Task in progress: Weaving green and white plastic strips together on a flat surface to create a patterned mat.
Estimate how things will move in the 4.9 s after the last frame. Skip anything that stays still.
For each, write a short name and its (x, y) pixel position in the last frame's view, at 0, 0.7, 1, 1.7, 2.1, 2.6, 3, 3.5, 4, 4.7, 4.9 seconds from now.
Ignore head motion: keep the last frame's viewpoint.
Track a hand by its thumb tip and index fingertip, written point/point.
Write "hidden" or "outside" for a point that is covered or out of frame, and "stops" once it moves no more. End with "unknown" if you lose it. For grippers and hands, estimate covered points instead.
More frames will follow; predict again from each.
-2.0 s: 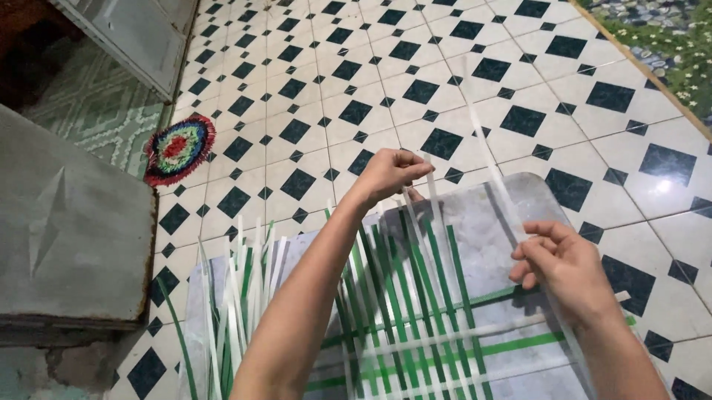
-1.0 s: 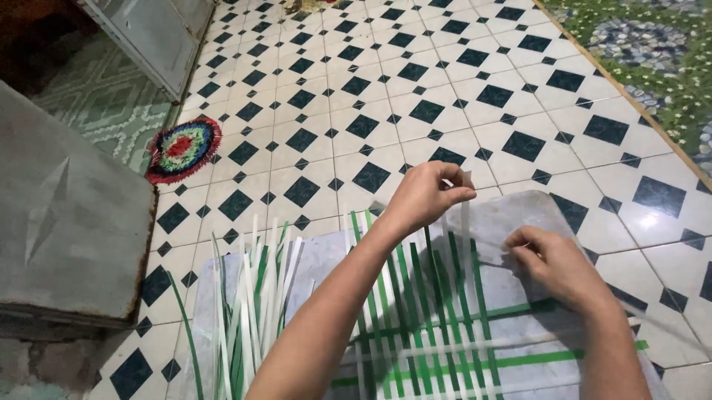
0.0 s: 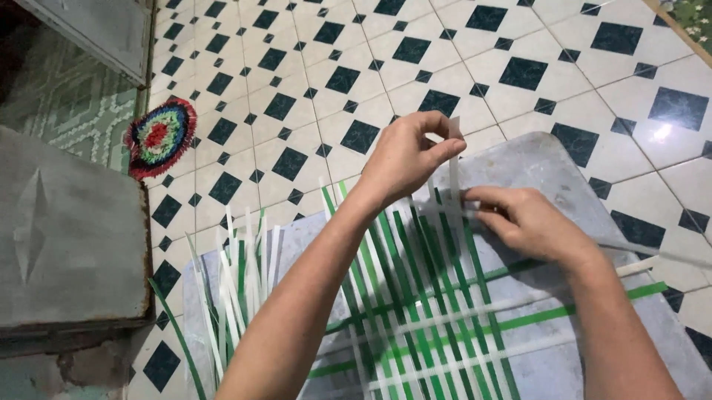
translucent white plastic strip: (567, 237) (545, 220) (549, 219) (550, 224) (554, 233) (561, 230) (566, 226) (567, 221) (570, 222) (572, 229) (568, 221)
green and white woven strip mat: (423, 311) (423, 305) (428, 304) (428, 304) (430, 299) (432, 301) stops
left hand: (467, 143)/(458, 146) (460, 146)/(458, 139) (412, 160)/(398, 173) (412, 186)/(405, 169) (395, 176)/(399, 172) (392, 173)/(402, 168) (398, 178)/(404, 158) (391, 204)/(391, 202) (396, 206)/(395, 197) (395, 216)/(382, 213) (400, 212)/(392, 205)
right hand: (478, 216)/(453, 199) (444, 233)/(466, 231) (442, 226)/(471, 233) (448, 220)/(471, 229) (473, 200)/(478, 213) (477, 202)/(472, 210) (474, 214)/(463, 219) (476, 220)/(462, 213) (477, 221)/(464, 215) (484, 217)/(472, 218) (477, 223)/(462, 220)

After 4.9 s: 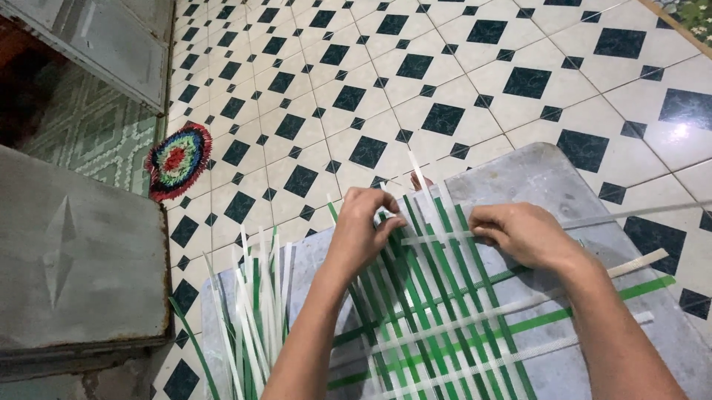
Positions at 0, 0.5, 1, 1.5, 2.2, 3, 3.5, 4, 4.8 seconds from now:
translucent white plastic strip: (567, 224) (558, 211) (557, 216) (555, 215) (559, 216) (547, 214) (551, 214) (553, 213) (560, 219)
left hand: (404, 222)/(396, 215) (383, 196)/(388, 181) (364, 198)/(370, 201) (388, 240)/(394, 233) (388, 242)/(393, 235) (362, 224)/(358, 223) (347, 231)/(355, 214) (370, 238)/(359, 227) (372, 244)/(364, 218)
right hand: (479, 229)/(465, 227) (466, 233)/(461, 233) (468, 232)/(465, 238) (467, 229)/(461, 231) (470, 228)/(460, 224) (469, 236)/(469, 245) (473, 233)/(470, 245) (472, 237)/(472, 247) (470, 242)/(469, 249)

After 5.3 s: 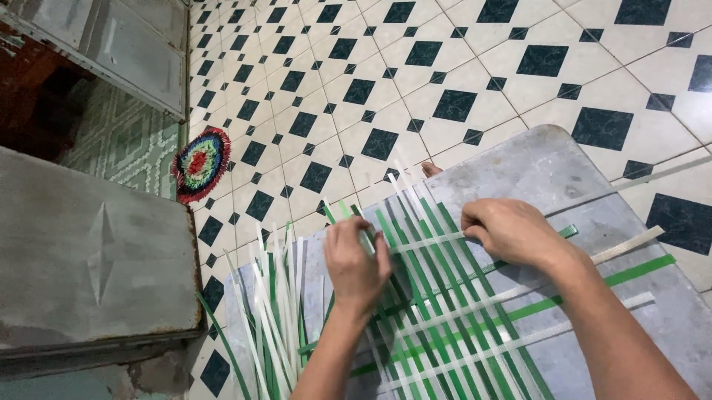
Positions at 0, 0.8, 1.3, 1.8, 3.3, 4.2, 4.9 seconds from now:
translucent white plastic strip: (556, 206) (550, 198) (547, 188) (543, 198) (540, 183) (535, 192) (533, 196)
left hand: (378, 234)/(371, 226) (386, 264)/(386, 254) (380, 263)/(385, 251) (354, 225)/(354, 203) (368, 280)/(370, 271) (347, 211)/(317, 181) (357, 269)/(362, 263)
right hand: (468, 233)/(471, 238) (458, 232)/(459, 232) (462, 226)/(466, 225) (461, 232)/(467, 234) (457, 226)/(457, 221) (462, 229)/(470, 237) (464, 228)/(468, 236)

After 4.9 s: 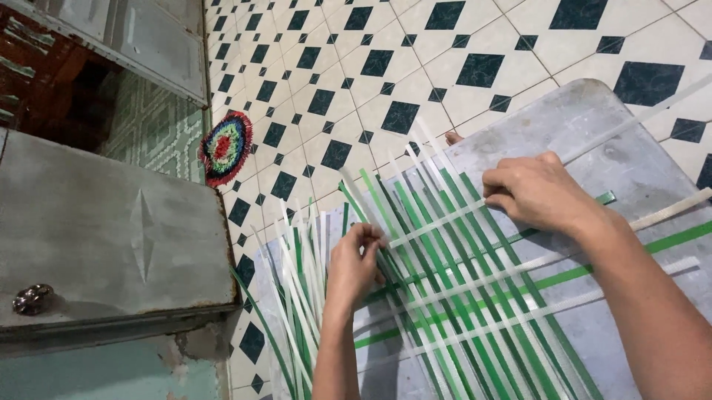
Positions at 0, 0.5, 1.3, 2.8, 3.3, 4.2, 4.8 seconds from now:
translucent white plastic strip: (565, 160) (568, 160) (552, 166) (555, 168) (551, 168) (536, 171) (531, 178)
green and white woven strip mat: (473, 287) (476, 285) (468, 286) (464, 286) stops
left hand: (378, 242)/(382, 236) (381, 250)/(388, 243) (372, 243)/(367, 223) (364, 228)/(365, 223) (375, 259)/(374, 252) (371, 271)/(363, 254) (370, 274)/(357, 255)
right hand: (488, 198)/(493, 206) (483, 207)/(482, 203) (480, 202)/(488, 196) (485, 200)/(483, 205) (484, 202)/(480, 207) (480, 212)/(469, 200) (485, 204)/(477, 204)

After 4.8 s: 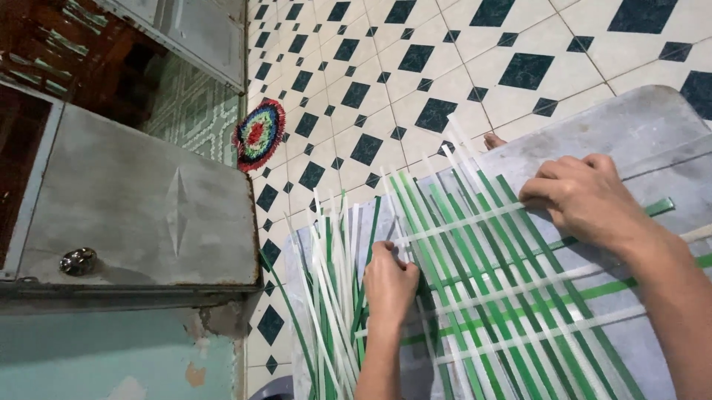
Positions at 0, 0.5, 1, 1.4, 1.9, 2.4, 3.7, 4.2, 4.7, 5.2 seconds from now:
translucent white plastic strip: (590, 181) (588, 181) (573, 185) (590, 190) (600, 228) (540, 236) (489, 247) (495, 236) (501, 235) (506, 233)
left hand: (403, 266)/(391, 246) (404, 267)/(403, 268) (498, 354)/(455, 283) (495, 358)/(459, 283) (516, 373)/(487, 297) (531, 397)/(520, 324) outside/(521, 313) (568, 387)/(508, 283) (561, 375)/(509, 279) (532, 281)/(469, 240)
right hand: (533, 206)/(524, 205) (536, 206)/(527, 208) (535, 205)/(527, 206) (551, 202)/(553, 194) (623, 217)/(629, 227) (567, 237)/(556, 216) outside/(630, 368) (566, 216)/(556, 188) (569, 220)/(564, 212) (562, 229)/(557, 216)

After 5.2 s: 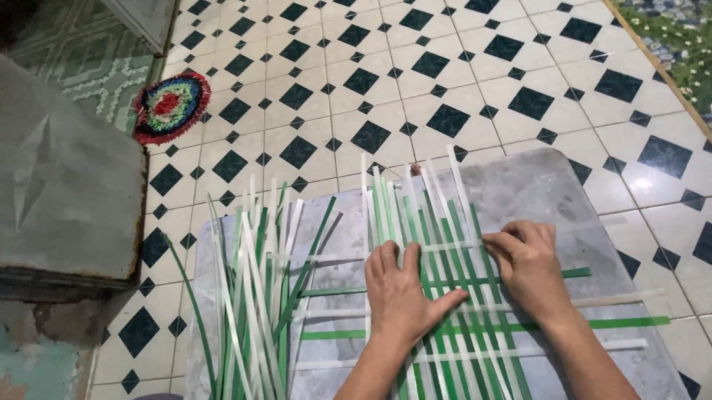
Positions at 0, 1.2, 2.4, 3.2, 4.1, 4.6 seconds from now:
left hand: (464, 291)/(415, 249) (462, 287)/(418, 261) (459, 279)/(431, 242) (459, 263)/(454, 242) (451, 265)/(455, 249) (455, 260)/(458, 250)
right hand: (488, 248)/(485, 238) (489, 271)/(490, 247) (468, 279)/(463, 269) (473, 285)/(468, 280) (473, 281)/(470, 281) (474, 285)/(465, 262)

